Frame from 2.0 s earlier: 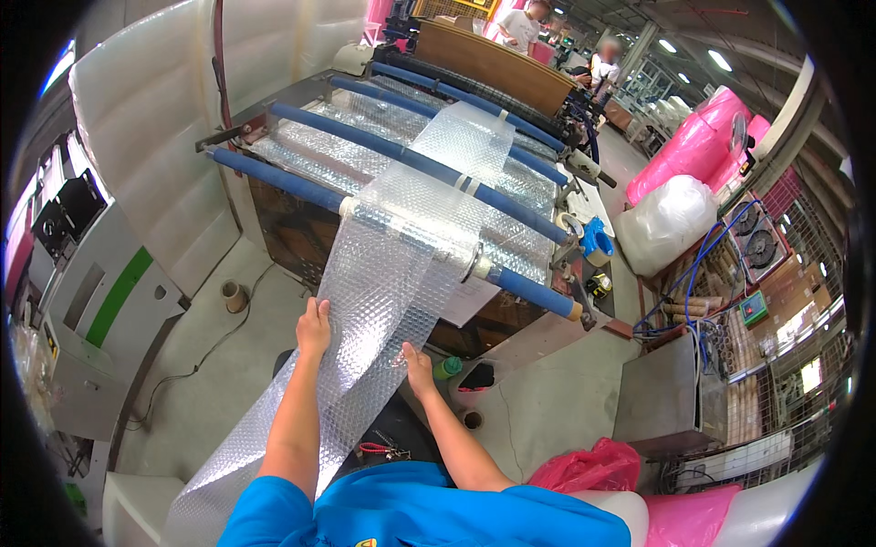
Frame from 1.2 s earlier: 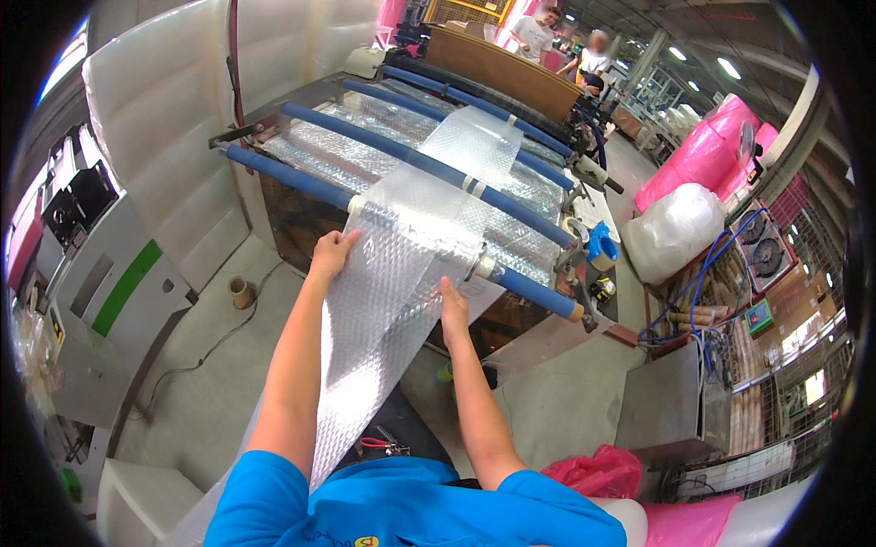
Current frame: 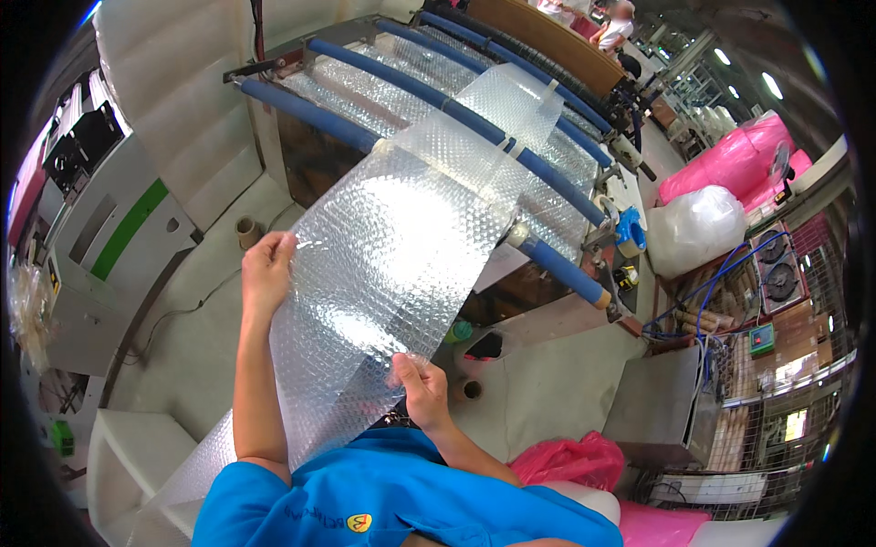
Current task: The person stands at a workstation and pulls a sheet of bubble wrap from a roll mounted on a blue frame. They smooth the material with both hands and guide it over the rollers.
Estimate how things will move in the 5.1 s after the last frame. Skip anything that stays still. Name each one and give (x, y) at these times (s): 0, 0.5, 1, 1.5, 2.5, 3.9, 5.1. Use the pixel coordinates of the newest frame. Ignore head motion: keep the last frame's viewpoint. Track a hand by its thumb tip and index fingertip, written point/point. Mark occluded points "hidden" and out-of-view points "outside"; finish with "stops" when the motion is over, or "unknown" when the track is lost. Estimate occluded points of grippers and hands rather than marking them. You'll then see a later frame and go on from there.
clear bubble wrap sheet: (386, 267) (396, 264) (396, 262) (399, 253) (392, 259) (389, 256) (383, 251)
left hand: (290, 237)/(292, 249) (336, 246)/(332, 251) (356, 276)/(329, 266) (377, 231)/(350, 221) (327, 277)/(304, 265) (348, 267)/(331, 262) (329, 275)/(303, 261)
right hand: (399, 358)/(393, 379) (410, 319)/(404, 331) (411, 322)/(404, 324) (436, 283)/(431, 292) (398, 347)/(390, 363) (402, 312)/(399, 326) (396, 319)/(394, 327)

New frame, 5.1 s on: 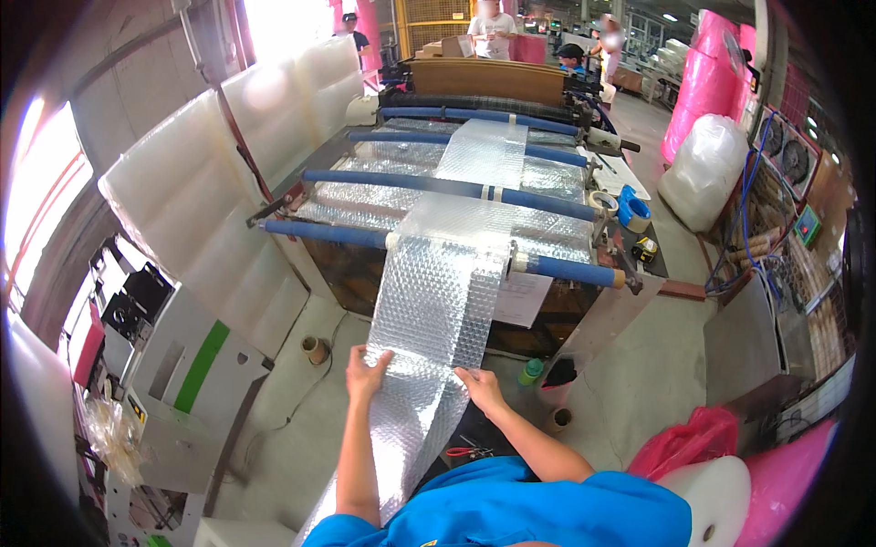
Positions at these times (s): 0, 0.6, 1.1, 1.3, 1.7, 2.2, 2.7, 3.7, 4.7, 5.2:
left hand: (391, 354)/(368, 350) (388, 342)/(384, 351) (390, 346)/(387, 353) (391, 346)/(387, 353) (392, 345)/(387, 352) (397, 319)/(393, 326) (415, 283)/(395, 284) (373, 345)/(372, 353) (372, 345)/(373, 351) (383, 294)/(379, 299)
right hand: (458, 372)/(460, 380) (471, 362)/(473, 376) (473, 360)/(471, 372) (474, 360)/(472, 371) (474, 360)/(474, 372) (483, 335)/(483, 351) (487, 292)/(482, 299) (475, 378)/(492, 384) outside/(316, 541) (335, 541)/(321, 530)

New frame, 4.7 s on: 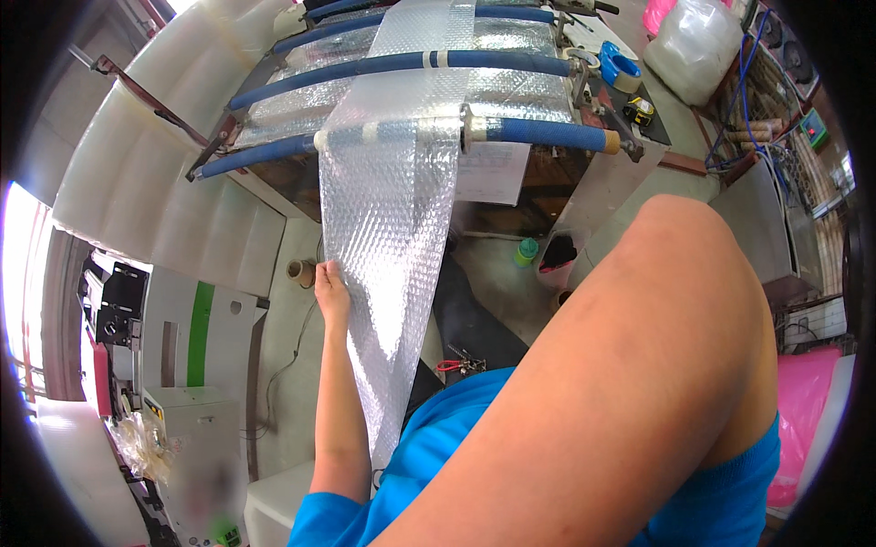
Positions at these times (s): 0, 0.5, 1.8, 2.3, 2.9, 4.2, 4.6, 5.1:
clear bubble wrap sheet: (387, 232) (390, 226) (396, 228) (395, 231) (408, 220) (384, 247) (412, 226) (419, 226)
left hand: (331, 263)/(335, 269) (327, 204)/(327, 210) (350, 265)/(340, 268) (334, 269)/(335, 284) (363, 250)/(355, 254) (326, 283)/(312, 280) (364, 268)/(356, 274) (382, 243)/(368, 246)
right hand: (299, 534)/(285, 526) (303, 523)/(287, 514) (294, 455)/(270, 445) (439, 272)/(440, 293) (450, 252)/(446, 268) (422, 318)/(431, 339) (448, 290)/(451, 305) (462, 257)/(465, 271)

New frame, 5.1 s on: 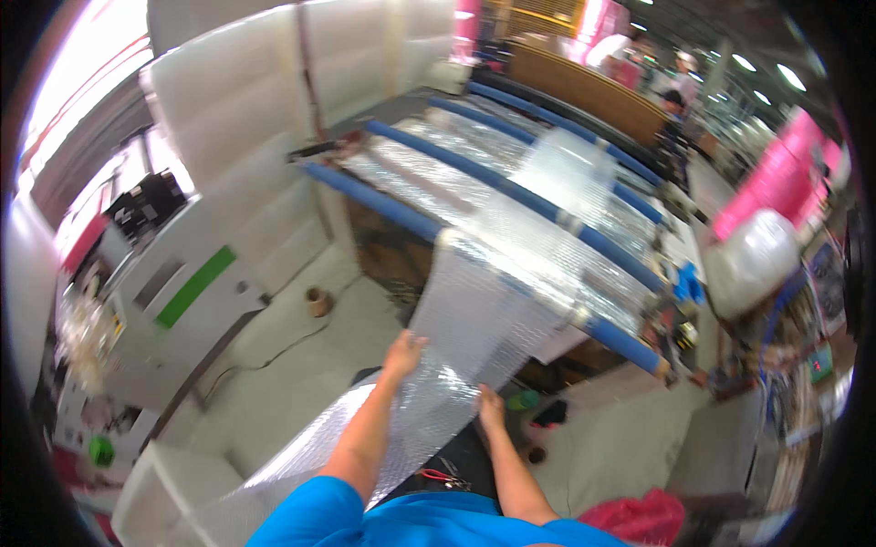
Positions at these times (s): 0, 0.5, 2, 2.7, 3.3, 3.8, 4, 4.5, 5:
clear bubble wrap sheet: (463, 342) (466, 337) (463, 334) (464, 337) (466, 331) (465, 324) (471, 325) (470, 323) (464, 329)
left hand: (425, 339)/(408, 331) (424, 342)/(406, 334) (421, 343)/(399, 335) (413, 331)/(396, 330) (417, 333)/(402, 329) (417, 334)/(402, 331) (420, 326)/(403, 321) (430, 315)/(406, 314) (405, 322)/(390, 322)
right hand: (482, 386)/(477, 398) (482, 388)/(478, 390) (480, 382)/(472, 391) (484, 379)/(476, 389) (485, 375)/(477, 383) (482, 377)/(474, 386) (488, 371)/(479, 381) (496, 353)/(488, 354) (478, 376)/(471, 381)

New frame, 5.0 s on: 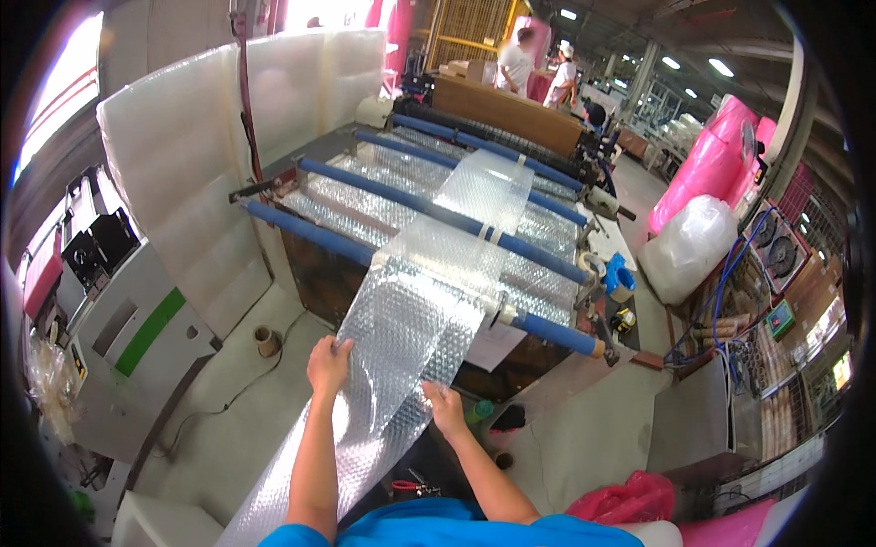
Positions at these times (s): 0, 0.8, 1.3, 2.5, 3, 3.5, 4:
clear bubble wrap sheet: (407, 345) (408, 349) (410, 349) (409, 339) (393, 360) (406, 342) (406, 347)
left hand: (351, 344)/(338, 346) (369, 351)/(350, 337) (357, 323)/(350, 334) (379, 344)/(357, 336) (346, 368)/(333, 365) (371, 356)/(349, 344) (382, 277)/(372, 281)
right hand: (426, 386)/(420, 392) (438, 388)/(434, 404) (446, 390)/(438, 410) (435, 368)/(433, 377) (416, 409)/(409, 422) (427, 385)/(426, 389) (423, 394)/(417, 403)

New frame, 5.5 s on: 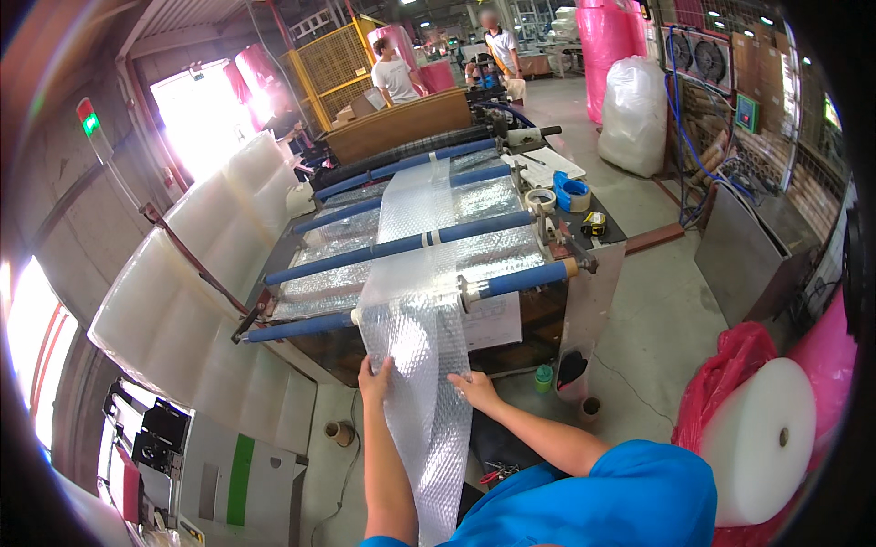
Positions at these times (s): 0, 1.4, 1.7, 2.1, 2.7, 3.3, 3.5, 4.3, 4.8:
clear bubble wrap sheet: (422, 358) (421, 370) (416, 366) (429, 368) (429, 356) (414, 389) (422, 382) (432, 371) (436, 365)
left hand: (388, 360)/(378, 360) (360, 380)/(369, 389) (348, 379)/(362, 379) (374, 381)/(383, 391) (377, 334)/(367, 339) (346, 394)/(358, 405) (367, 399)/(370, 411) (382, 391)/(387, 397) (394, 385)/(397, 396)
right hand: (451, 378)/(460, 389) (463, 386)/(466, 401) (464, 390)/(467, 407) (470, 388)/(476, 403) (463, 335)/(463, 347) (463, 405)/(466, 426) (464, 409)/(466, 427) (475, 403)/(476, 415) (477, 396)/(481, 404)

